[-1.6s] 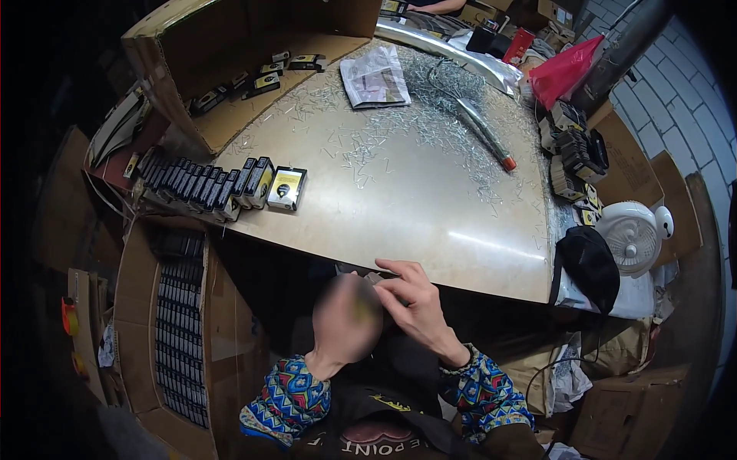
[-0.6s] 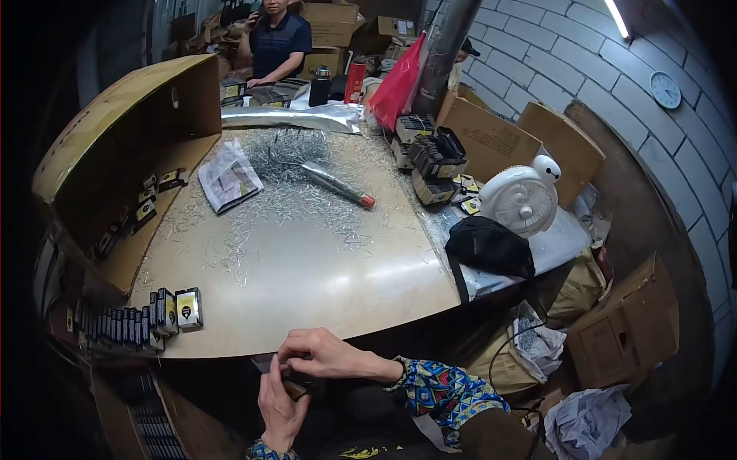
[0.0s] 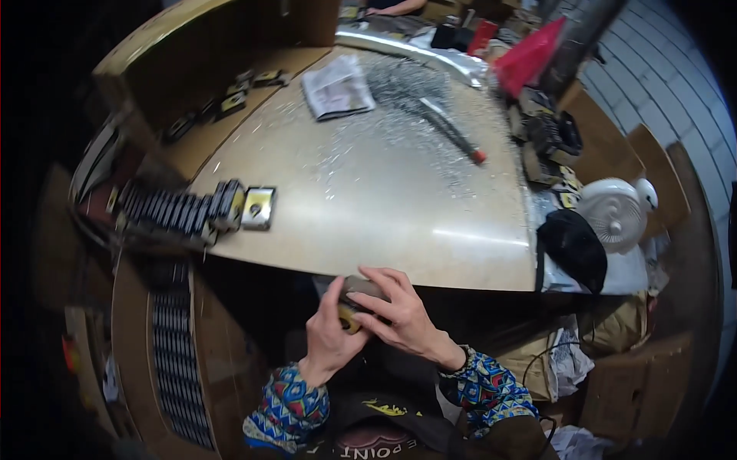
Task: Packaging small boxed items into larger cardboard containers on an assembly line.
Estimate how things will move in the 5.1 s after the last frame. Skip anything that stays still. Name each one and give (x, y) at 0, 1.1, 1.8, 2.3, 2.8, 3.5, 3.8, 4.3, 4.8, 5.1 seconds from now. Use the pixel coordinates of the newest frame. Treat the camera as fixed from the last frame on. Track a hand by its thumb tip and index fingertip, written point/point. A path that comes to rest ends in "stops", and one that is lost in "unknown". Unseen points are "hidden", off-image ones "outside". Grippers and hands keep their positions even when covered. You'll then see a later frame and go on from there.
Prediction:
small black and yellow box: (352, 313) (361, 316) (352, 314) (348, 310) (337, 306) (239, 196) (247, 192) stops
small black and yellow box: (269, 78) (269, 78) (269, 78) (269, 78) (269, 78) (269, 78) (269, 78) (269, 78) (269, 78) (294, 76)
small black and yellow box: (180, 127) (180, 127) (180, 127) (180, 127) (180, 127) (180, 127) (180, 127) (129, 158) (201, 196) (201, 196)
small black and yellow box: (233, 92) (233, 92) (233, 92) (233, 92) (233, 92) (233, 92) (233, 92) (233, 92) (257, 86) hidden
folded printed paper: (339, 89) (339, 89) (339, 89) (339, 89) (339, 89) (339, 89) (339, 89) (339, 89) (330, 98) (351, 68)
left hand: (371, 318)/(339, 277) (374, 326)/(349, 283) (368, 318)/(344, 289) (367, 320)/(336, 286) (351, 312)/(330, 290) (248, 196)/(233, 184) (232, 148)/(224, 139) (135, 147)/(127, 144) (245, 75)/(231, 78) (292, 76)/(281, 70)
right hand: (363, 306)/(357, 293) (372, 296)/(381, 287) (360, 313)/(365, 293) (361, 313)/(355, 296) (347, 309)/(345, 296) (264, 236)/(279, 171) (333, 171)/(341, 147) (240, 146)/(236, 122) (317, 149)/(313, 128) (338, 114)/(339, 88)

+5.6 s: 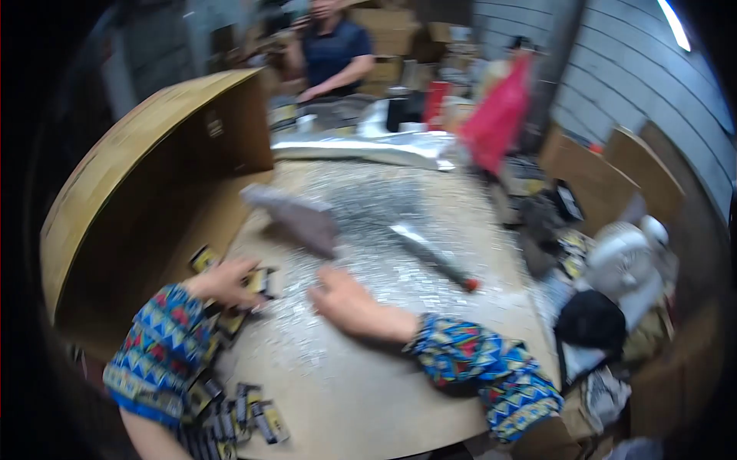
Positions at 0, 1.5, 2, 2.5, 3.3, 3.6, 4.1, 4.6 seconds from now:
small black and yellow box: (258, 282) outside outside outside outside outside outside outside
small black and yellow box: (205, 260) (179, 305) stops
folded printed paper: (294, 219) (275, 258) stops
left hand: (260, 304)/(259, 268) outside outside outside outside outside outside outside
right hand: (320, 308)/(312, 289) (345, 376)/(334, 346) (343, 417)/(331, 393) outside outside outside outside outside

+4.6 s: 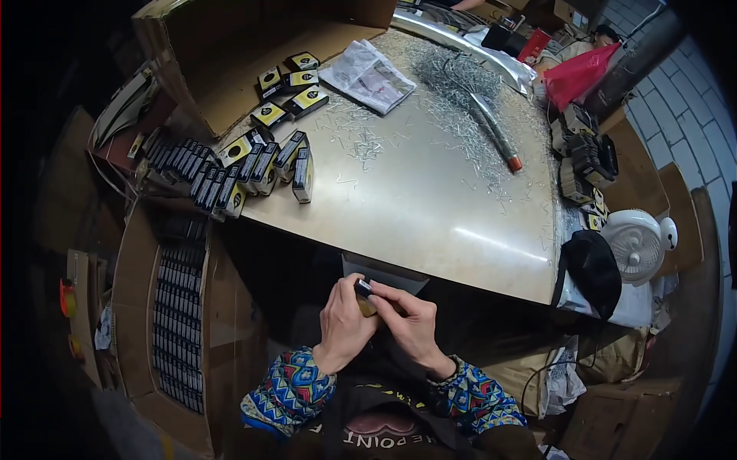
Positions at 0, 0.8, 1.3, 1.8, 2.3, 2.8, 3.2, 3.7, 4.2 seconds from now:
small black and yellow box: (364, 297) (328, 186) (310, 185) stops
small black and yellow box: (238, 149) (238, 149) (238, 149) (255, 125) (243, 97) (330, 265) (314, 320) (357, 348) (357, 343)
left hand: (379, 305)/(357, 273) (339, 204)/(322, 169) (238, 206)/(191, 217) (249, 117)/(236, 105) (244, 119)/(235, 100) (329, 229)/(341, 226) (305, 300)/(315, 296) (356, 332)/(357, 326) (369, 350)/(353, 316)
right hand: (373, 301)/(373, 284) (352, 142)/(342, 139) (309, 114)/(294, 131) (334, 138)/(337, 121) (432, 175)/(437, 156) (455, 192)/(459, 177) (423, 214)/(423, 191) (370, 289)/(370, 260) (373, 350)/(360, 334)

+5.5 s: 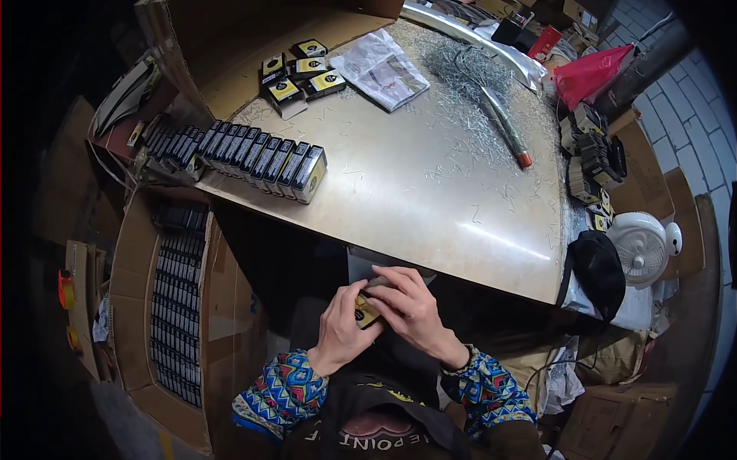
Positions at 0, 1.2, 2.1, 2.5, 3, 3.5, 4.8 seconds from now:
small black and yellow box: (366, 309) (362, 298) (365, 293) (369, 295) (372, 286) (420, 228) (340, 190)
small black and yellow box: (283, 92) (283, 92) (283, 92) (283, 92) (283, 92) (283, 92) (263, 199)
left hand: (380, 318)/(363, 281) (378, 305)/(354, 263) (379, 304)/(354, 260) (381, 301)/(359, 262) (381, 295)/(365, 269) (416, 240)/(410, 204) (258, 157)/(269, 154)
right hand: (373, 304)/(373, 287) (375, 304)/(376, 278) (372, 304)/(375, 280) (380, 299)/(381, 275) (381, 289)/(381, 273) (429, 233)/(431, 215) (423, 194)/(418, 173)

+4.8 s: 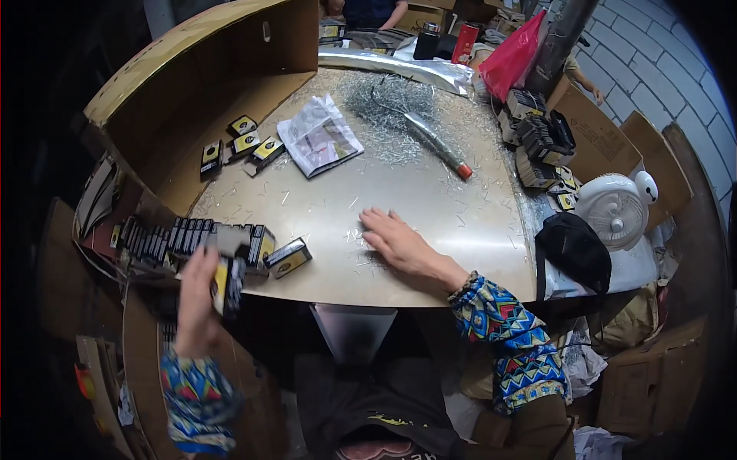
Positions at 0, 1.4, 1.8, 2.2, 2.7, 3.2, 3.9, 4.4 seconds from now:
small black and yellow box: (226, 284) (344, 387) (345, 360) (349, 347) (358, 333) (348, 337) (359, 335) (352, 339)
left hand: (211, 250)/(221, 243) (359, 391)/(337, 369) (365, 362)/(339, 333) (365, 351)/(338, 322) (369, 353)/(336, 315) (371, 344)/(337, 314) stops
right hand: (368, 239)/(360, 219) (359, 391)/(344, 380) (364, 356)/(358, 341) (354, 340)/(354, 329) (383, 312)/(383, 308) (368, 341)/(362, 317) (381, 315)/(377, 307) (366, 337)/(354, 318)

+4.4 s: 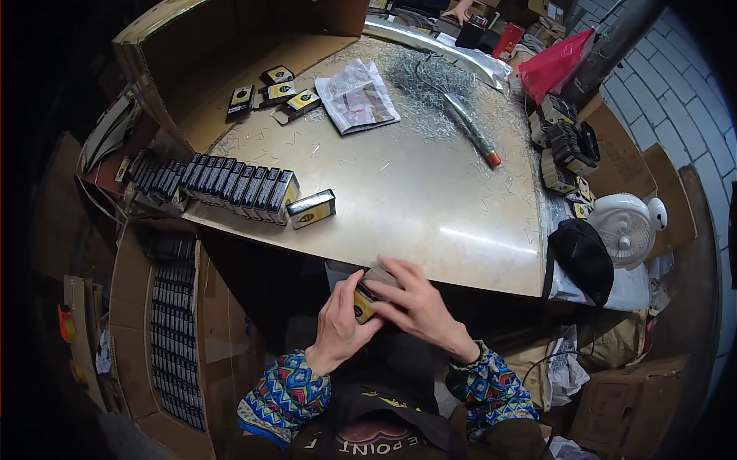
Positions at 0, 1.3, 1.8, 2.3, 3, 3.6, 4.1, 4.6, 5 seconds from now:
small black and yellow box: (365, 302) (359, 304) (364, 308) (366, 308) (365, 310) (365, 308) (368, 305) (377, 295) (357, 206)
left hand: (380, 314)/(358, 271) (381, 314)/(349, 272) (383, 312)/(361, 278) (379, 314)/(363, 277) (381, 313)/(363, 283) (381, 313)/(360, 280) (379, 312)/(361, 283) (390, 310)/(370, 260) (352, 227)/(351, 191)
right hand: (379, 303)/(371, 280) (380, 308)/(381, 289) (377, 306)/(376, 289) (369, 315)/(370, 291) (375, 312)/(371, 291) (377, 308)/(377, 290) (379, 305)/(376, 292) (400, 286)/(401, 274) (408, 212)/(405, 198)

